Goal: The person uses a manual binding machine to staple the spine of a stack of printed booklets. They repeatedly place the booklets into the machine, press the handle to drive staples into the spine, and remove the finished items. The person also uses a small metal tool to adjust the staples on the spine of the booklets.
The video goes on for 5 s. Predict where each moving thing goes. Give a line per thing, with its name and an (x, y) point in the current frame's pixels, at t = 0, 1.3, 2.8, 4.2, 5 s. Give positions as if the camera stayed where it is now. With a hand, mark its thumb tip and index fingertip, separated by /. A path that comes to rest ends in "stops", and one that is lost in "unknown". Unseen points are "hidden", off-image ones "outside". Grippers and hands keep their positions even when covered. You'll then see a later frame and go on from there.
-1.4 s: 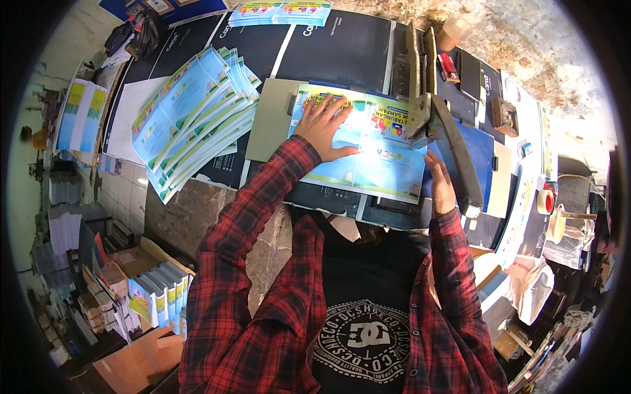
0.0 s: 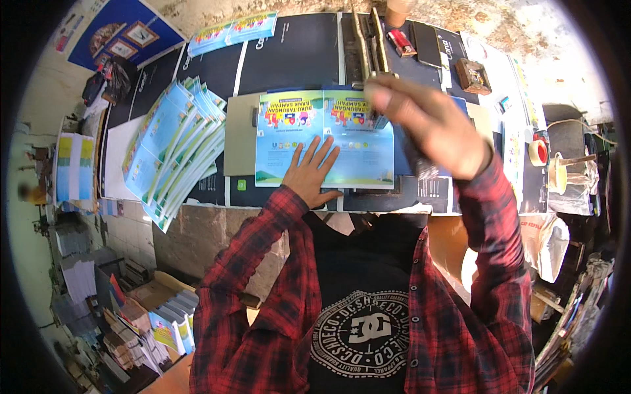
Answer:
light blue printed booklet: (325, 139) (146, 143) stops
light blue printed booklet: hidden (502, 165) (385, 138) (407, 141) (415, 140)
left hand: (334, 190)/(337, 149) (297, 245)/(301, 217) (312, 130)/(313, 128) (331, 133)/(328, 134) (371, 164)/(360, 135)
right hand: (381, 108)/(383, 87) (497, 179)/(511, 190) (394, 143)/(409, 121) (411, 137)/(425, 117) (404, 130)/(406, 111)

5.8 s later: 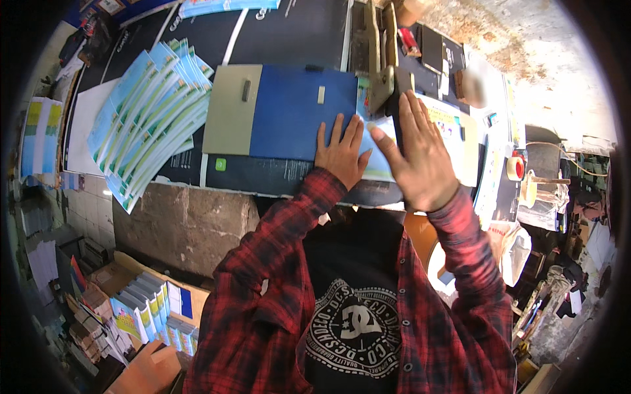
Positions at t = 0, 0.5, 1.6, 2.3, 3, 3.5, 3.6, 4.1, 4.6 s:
long-arm stapler with brown lever handle: (409, 133) (421, 126) (421, 126) (390, 140) (419, 130) stops
light blue printed booklet: (419, 140) (411, 133) (385, 128) (382, 132) (375, 134) (337, 124) (341, 125) (333, 123) (347, 123)
left hand: (367, 153)/(359, 123) (364, 151)/(365, 124) (354, 148)/(355, 124) (350, 150)/(350, 127) (316, 115)/(315, 121) (262, 108)/(265, 113) (265, 109)/(268, 113) (258, 108)/(262, 111) (290, 117)/(276, 97)
right hand: (374, 144)/(397, 99) (444, 99)/(429, 93) (423, 142)/(444, 122) (349, 151)/(374, 104) (400, 144)/(419, 123) (361, 140)/(381, 115) (365, 141)/(385, 115) (360, 135)/(378, 112) (368, 136)/(385, 112)

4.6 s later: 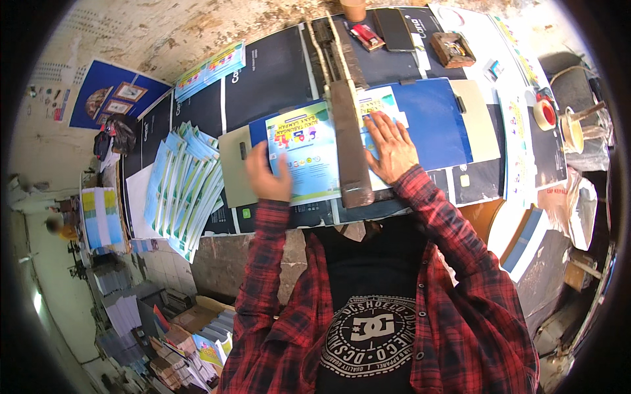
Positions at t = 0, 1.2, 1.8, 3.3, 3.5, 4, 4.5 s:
long-arm stapler with brown lever handle: (349, 143) (366, 153) (369, 132) (369, 132) (358, 145) (348, 146) (348, 146)
light blue printed booklet: (338, 144) (341, 148) (342, 147) (311, 154) (311, 155) (306, 174) (88, 210)
left hand: (288, 158)/(271, 145) (351, 166)/(329, 142) (348, 159)/(322, 117) (355, 181)/(327, 144) (358, 183)/(330, 145) (292, 212)/(306, 196) (100, 244)/(93, 235)
right hand: (362, 148)/(370, 119) (332, 177)/(338, 123) (411, 134)/(426, 113) (306, 92)/(317, 27) (321, 176)/(326, 111) (320, 94)/(318, 81) (508, 161)/(532, 162)

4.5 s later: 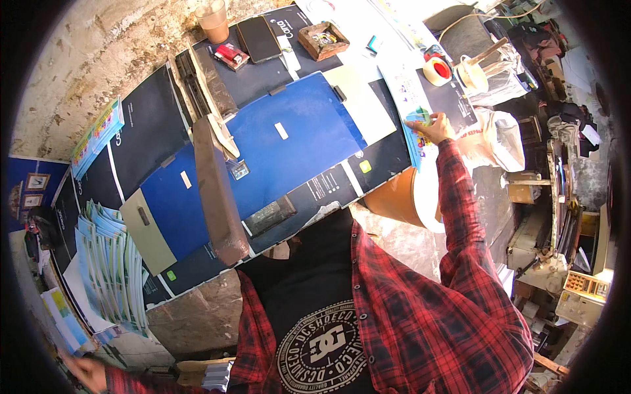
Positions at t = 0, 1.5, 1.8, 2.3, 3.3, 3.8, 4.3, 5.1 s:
light blue printed booklet: (406, 110) (359, 206) (342, 234) (296, 207) (361, 267) (281, 211) (249, 180) (272, 154)
left hand: (72, 357)/(63, 350) (303, 258)/(301, 257) (315, 271)/(307, 259) (250, 233)/(246, 223) (331, 340)/(341, 332) (223, 249)/(224, 238) (190, 206)/(194, 197) (199, 188)/(206, 184)
right hand: (408, 126)/(435, 117) (413, 240)/(409, 234) (391, 207)/(396, 191) (332, 147)/(354, 118) (454, 202)/(432, 182) (340, 160)/(342, 132) (286, 143)/(288, 116) (283, 135)/(286, 114)

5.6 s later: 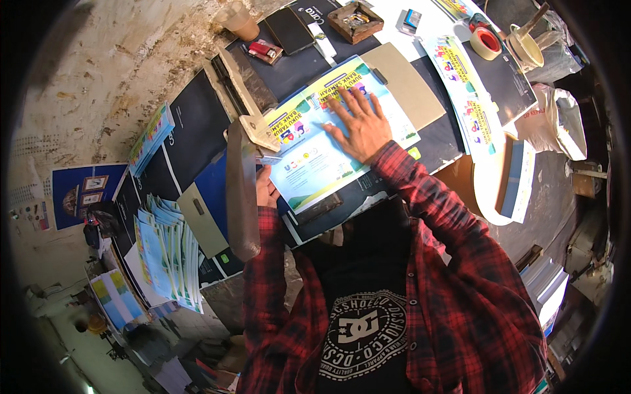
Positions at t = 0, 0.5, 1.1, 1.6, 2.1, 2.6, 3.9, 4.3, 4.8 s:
long-arm stapler with brown lever handle: (243, 187) (243, 187) (243, 187) (243, 187) (262, 177) (303, 136) (278, 179) (270, 179) (258, 179)
light blue printed booklet: (333, 134) (327, 137) (332, 132) (326, 134) (325, 133) (325, 133) (302, 153) (302, 152) (300, 159)
left hand: (265, 166)/(267, 166) (262, 168)/(266, 168) (273, 166)/(275, 164) (306, 179)/(282, 163) (309, 178)/(284, 162) (306, 178)/(281, 162) (283, 192)/(265, 175) (279, 191)/(260, 175) (246, 182)/(251, 180)
right hand: (325, 128)/(330, 100) (316, 132)/(325, 100) (293, 148)/(292, 121) (310, 129)/(303, 109) (252, 210)/(234, 157) (313, 93)/(312, 75) (262, 205)/(236, 163) (227, 173)/(222, 133) (325, 157)/(322, 120)

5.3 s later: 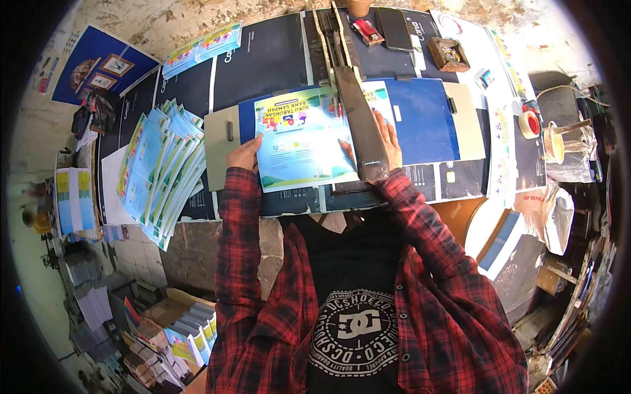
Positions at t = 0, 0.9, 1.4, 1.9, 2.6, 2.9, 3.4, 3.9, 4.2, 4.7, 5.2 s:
long-arm stapler with brown lever handle: (361, 124) (362, 126) (369, 126) (383, 111) (383, 111) (365, 140) (351, 124) stops
light blue printed booklet: (327, 136) (318, 138) (319, 139) (311, 138) (283, 144) (285, 145) (315, 160) (69, 181) (138, 166) (142, 162) (142, 162)
light blue printed booklet: hidden hidden hidden hidden hidden hidden hidden (496, 144) (489, 145) (465, 193) (382, 158)
left hand: (260, 136)/(262, 139) (332, 160)/(307, 134) (335, 149)/(316, 109) (326, 150)/(306, 108) (303, 150)/(281, 111) (303, 153)/(281, 111) (270, 204)/(289, 186) (80, 213)/(73, 205) (150, 187)/(141, 179) (423, 238)/(418, 171) (323, 159)/(325, 154)
right hand: (352, 146)/(363, 111) (300, 114)/(326, 59) (343, 110)/(337, 74) (389, 129)/(404, 108) (341, 58)/(346, 30) (321, 161)/(332, 110) (412, 71)/(423, 62) (485, 156)/(514, 162) (483, 149)/(508, 158) (493, 197)/(505, 196) (383, 126)/(390, 99)

